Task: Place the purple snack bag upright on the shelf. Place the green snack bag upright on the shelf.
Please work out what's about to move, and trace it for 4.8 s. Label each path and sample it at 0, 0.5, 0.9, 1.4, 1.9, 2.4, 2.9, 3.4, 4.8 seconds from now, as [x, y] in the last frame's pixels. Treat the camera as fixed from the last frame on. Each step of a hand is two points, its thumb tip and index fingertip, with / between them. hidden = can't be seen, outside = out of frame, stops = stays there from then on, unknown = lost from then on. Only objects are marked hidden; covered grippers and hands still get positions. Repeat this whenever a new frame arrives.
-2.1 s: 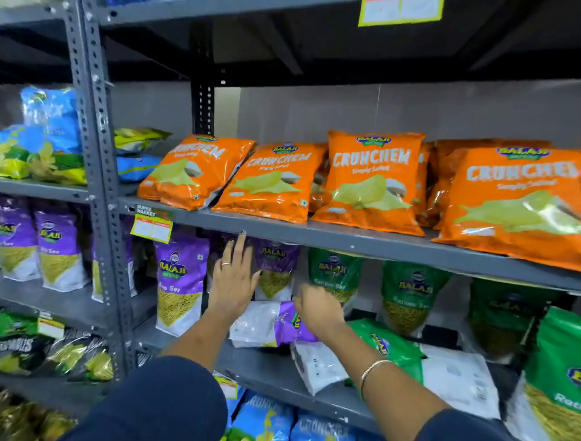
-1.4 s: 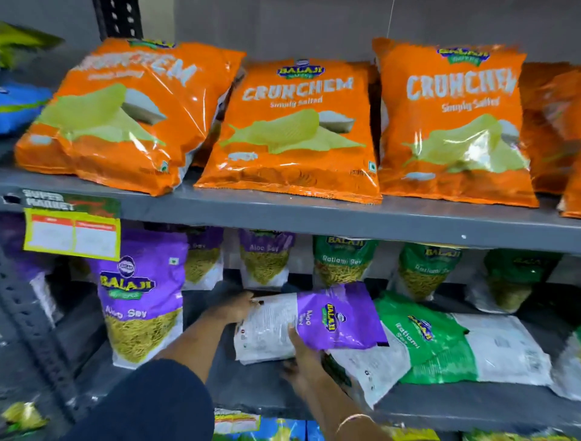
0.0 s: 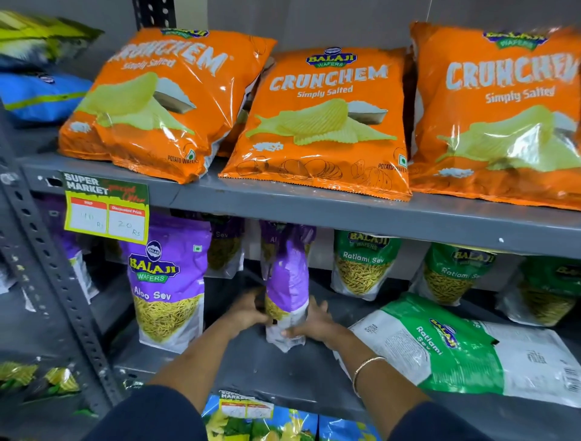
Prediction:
green Ratlami Sev snack bag: [419, 347] [419, 347] [419, 347] [409, 347] [403, 314] [385, 316] [375, 320] [375, 332] [381, 323]
green Ratlami Sev snack bag: [522, 359] [522, 359] [522, 359] [522, 359] [522, 359] [522, 359] [522, 359] [522, 359] [492, 366]
left hand: [266, 325]/[271, 296] [274, 312]/[256, 276] [282, 336]/[264, 338] [369, 337]/[346, 334] [364, 363]/[345, 318] [344, 367]/[340, 323] [345, 376]/[335, 335] [349, 369]/[343, 340] [409, 411]/[404, 429]
right hand: [277, 335]/[300, 299] [306, 322]/[310, 289] [340, 293]/[354, 290] [387, 353]/[406, 379] [391, 376]/[407, 356] [393, 384]/[415, 354] [382, 391]/[406, 350] [374, 393]/[390, 340] [476, 359]/[484, 337]

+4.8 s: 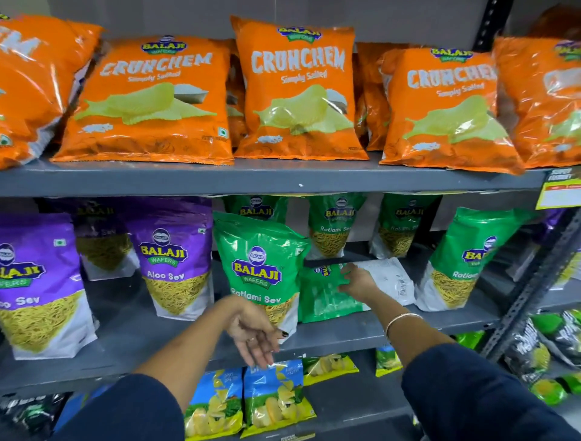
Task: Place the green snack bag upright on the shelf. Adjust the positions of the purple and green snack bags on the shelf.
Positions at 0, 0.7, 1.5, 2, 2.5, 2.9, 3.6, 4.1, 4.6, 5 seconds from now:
green Ratlami Sev snack bag: [261, 275] [261, 275] [261, 275] [261, 275] [261, 275] [261, 275] [261, 275] [261, 275] [270, 278] [275, 271]
green Ratlami Sev snack bag: [354, 290] [373, 278] [358, 250] [362, 253] [373, 249] [372, 249] [369, 266] [372, 265] [377, 262] [377, 262]
left hand: [286, 336]/[280, 349] [358, 284]/[357, 292] [343, 275]/[321, 247] [360, 283]/[334, 256] [359, 275]/[335, 254] [360, 283]/[341, 259] [366, 301]/[337, 276] [370, 305]/[342, 279] [249, 326]/[225, 317] [272, 315]/[244, 290]
right hand: [340, 287]/[348, 270] [371, 275]/[379, 278] [360, 290]/[365, 267] [363, 301]/[359, 279] [391, 277]/[385, 269] [377, 286]/[375, 264] [383, 280]/[374, 266] [395, 308]/[401, 313] [287, 324]/[295, 297] [296, 315]/[308, 316]

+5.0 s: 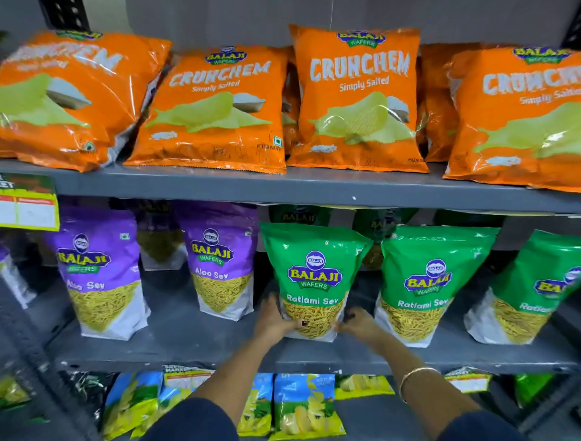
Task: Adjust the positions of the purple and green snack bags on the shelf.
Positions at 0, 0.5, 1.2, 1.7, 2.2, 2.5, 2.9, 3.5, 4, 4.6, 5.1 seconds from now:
purple Aloo Sev snack bag: [219, 261] [219, 261] [203, 278] [204, 274] [196, 277] stops
green Ratlami Sev snack bag: [314, 282] [317, 278] [317, 278] [317, 278] [317, 278] [312, 283] [300, 286] stops
green Ratlami Sev snack bag: [427, 284] [427, 284] [427, 284] [427, 284] [427, 284] [427, 284] [427, 284] [427, 284] [415, 284] [424, 286] [420, 285]
left hand: [308, 326]/[281, 297] [222, 304]/[201, 286] [202, 316]/[184, 294] [197, 321]/[180, 296] [219, 353]/[207, 363] [300, 324]/[278, 288] [298, 324]/[281, 287] [284, 345]/[269, 338] [407, 328]/[372, 293] [431, 326]/[371, 295] [409, 332]/[378, 301]
right hand: [332, 330]/[346, 333] [241, 321]/[262, 295] [211, 256]/[221, 250] [207, 314]/[225, 286] [279, 365]/[286, 365] [324, 335]/[337, 306] [307, 230]/[328, 216] [314, 300]/[326, 295] [434, 325]/[429, 306] [447, 239]/[442, 220] [432, 324]/[436, 305]

